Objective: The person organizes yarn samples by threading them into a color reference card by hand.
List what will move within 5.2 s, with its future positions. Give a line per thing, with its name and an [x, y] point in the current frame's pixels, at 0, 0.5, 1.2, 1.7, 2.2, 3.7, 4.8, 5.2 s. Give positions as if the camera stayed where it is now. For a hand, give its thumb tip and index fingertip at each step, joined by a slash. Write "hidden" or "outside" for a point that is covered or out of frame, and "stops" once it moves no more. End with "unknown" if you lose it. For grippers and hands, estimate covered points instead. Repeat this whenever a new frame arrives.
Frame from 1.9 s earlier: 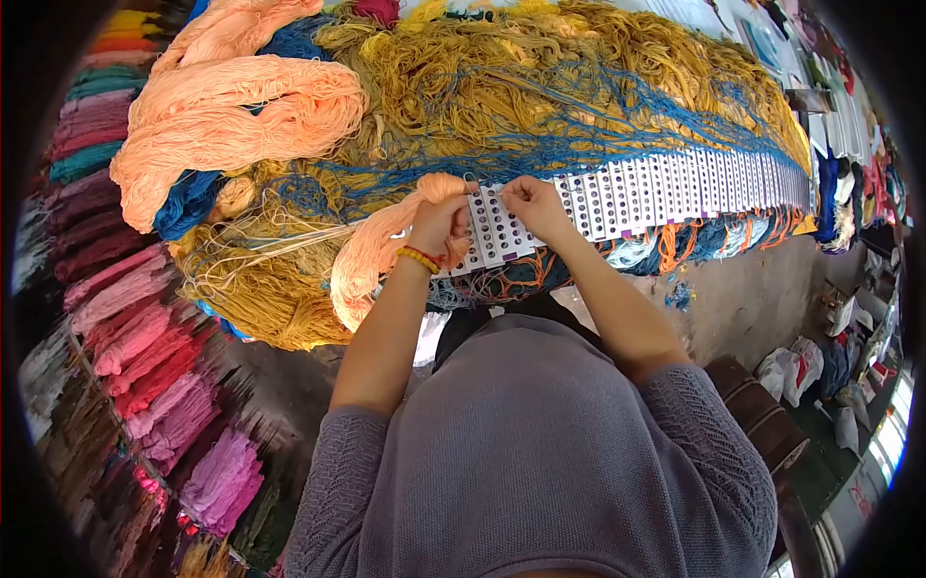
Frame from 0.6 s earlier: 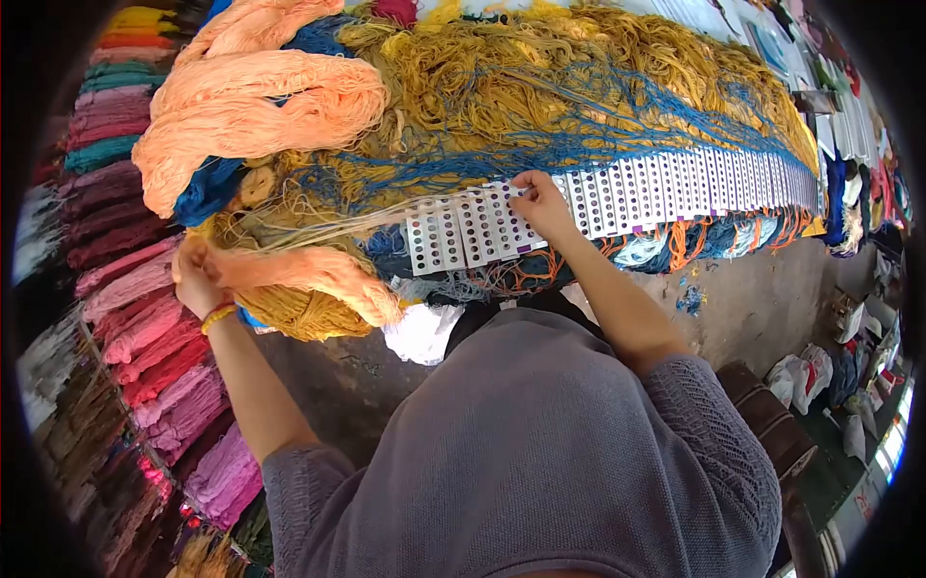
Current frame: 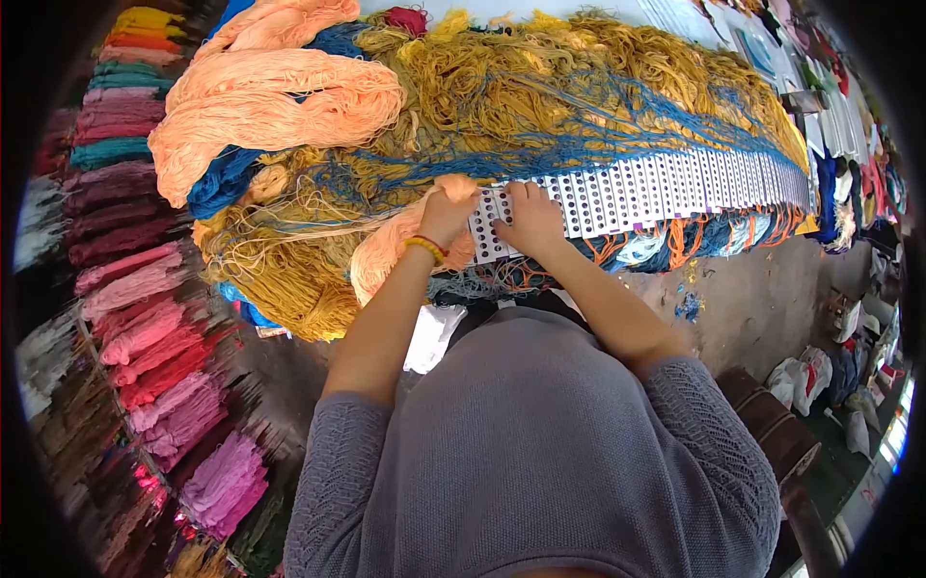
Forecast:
small peach yarn bundle: [396, 236] [403, 227] [189, 410] [221, 341] [367, 235] [411, 213] [417, 210] [326, 224]
left hand: [479, 194]/[470, 194] [395, 200]/[401, 198] unknown
right hand: [502, 223]/[512, 193] [512, 215]/[521, 185] [503, 222]/[510, 191] [486, 190]/[488, 173] [435, 199]/[434, 201] [544, 182]/[544, 184] [542, 184]/[542, 184] [561, 168]/[549, 154]

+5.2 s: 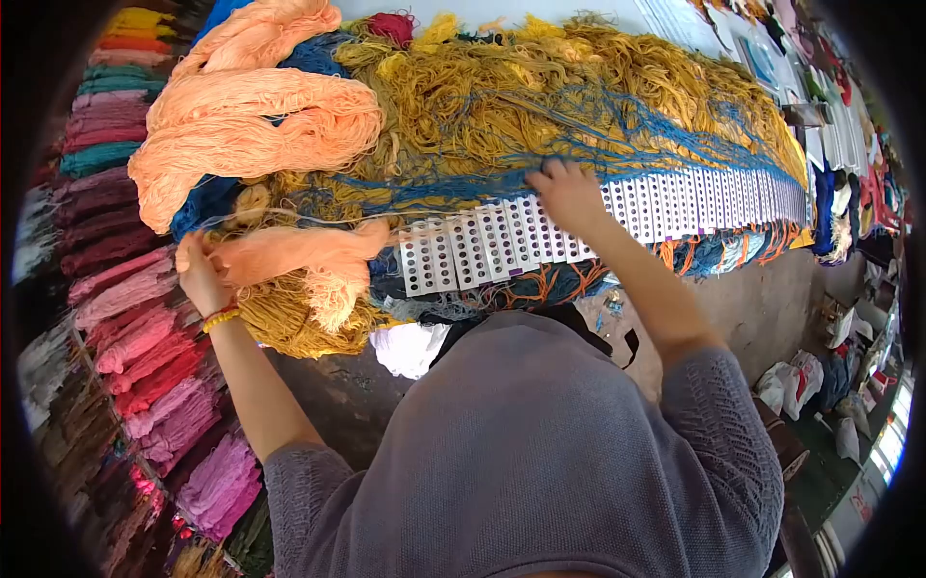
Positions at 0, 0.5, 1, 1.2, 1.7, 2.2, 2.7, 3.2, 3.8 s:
small peach yarn bundle: [307, 253] [378, 246] [383, 251] [385, 253] [386, 257] [339, 225] [403, 219] [419, 210] [334, 247]
loose blue yarn strands: [600, 150] [606, 122] stops
left hand: [203, 231]/[214, 231] [443, 185]/[483, 184] [472, 217]/[492, 207] [474, 221]/[489, 210] [440, 209]/[464, 211] [430, 219]/[434, 204] [525, 205]/[528, 207] [514, 198]/[523, 197] [234, 226]/[251, 227]
right hand: [547, 193]/[535, 178] [494, 163]/[494, 162] [478, 232]/[477, 237] [482, 236]/[481, 241] [547, 208]/[539, 215] [681, 175]/[675, 162] [538, 202]/[540, 201] [542, 206]/[544, 201] [535, 207]/[540, 191]

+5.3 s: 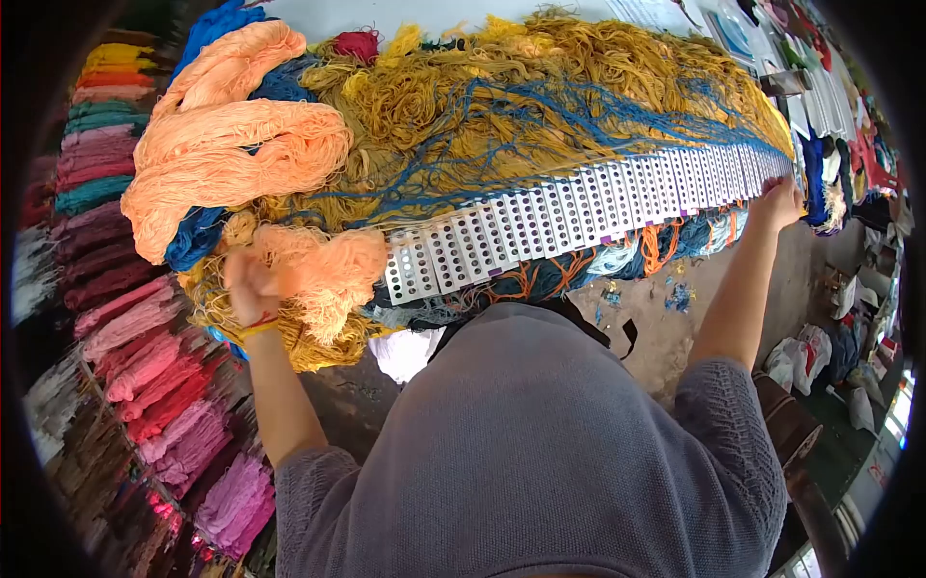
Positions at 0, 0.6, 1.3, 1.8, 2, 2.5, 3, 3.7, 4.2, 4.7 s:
small peach yarn bundle: [326, 262] [388, 230] [395, 218] [384, 227] [382, 228] [384, 228] stops
left hand: [239, 260]/[248, 257] [510, 210]/[511, 202] [483, 198]/[486, 196] [454, 210]/[452, 218] [451, 209]/[447, 220] [464, 226]/[457, 230] [464, 223]/[454, 220] [464, 233]/[462, 233] [471, 229]/[471, 229] [469, 238]/[471, 230]
right hand: [764, 157]/[759, 154] [523, 199]/[526, 197] stops

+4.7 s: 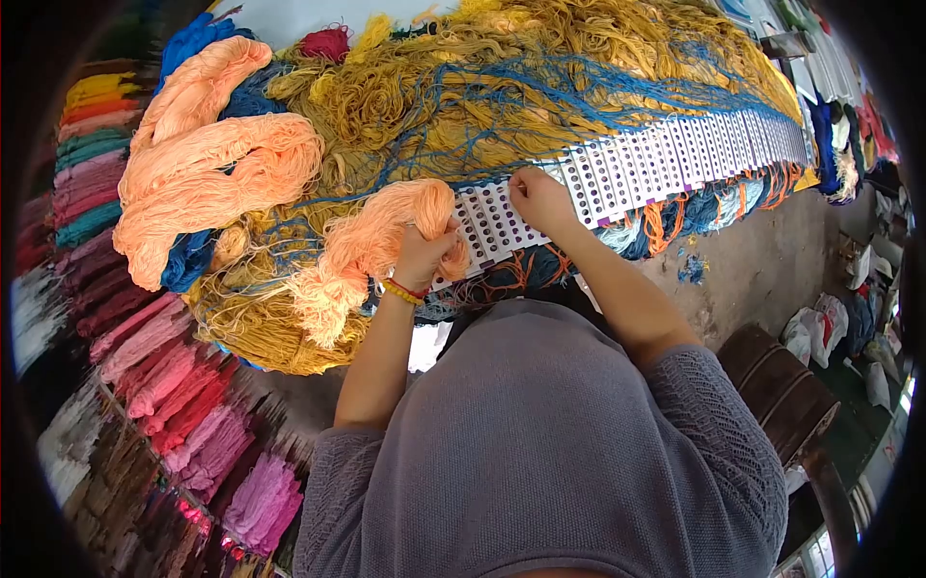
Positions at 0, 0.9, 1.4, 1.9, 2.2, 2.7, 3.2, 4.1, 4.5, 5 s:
small peach yarn bundle: [370, 231] [373, 235] [372, 237] [320, 256] [307, 252] [340, 272] [346, 267] [387, 227] stops
left hand: [454, 234]/[456, 225] [466, 259]/[464, 253] [476, 209]/[476, 205] [229, 248]/[238, 234] [361, 212]/[399, 208] [395, 221]/[456, 216] [425, 235]/[451, 222] [504, 195]/[511, 199] [511, 195]/[513, 195] [516, 200]/[525, 197]
right hand: [515, 189]/[517, 188] [513, 189]/[516, 186] [508, 197]/[508, 192] [502, 211]/[509, 183] [448, 223]/[453, 216] [442, 246]/[443, 244] [447, 250]/[452, 246] [534, 181]/[534, 180] [523, 184]/[525, 181] [523, 186]/[523, 188]

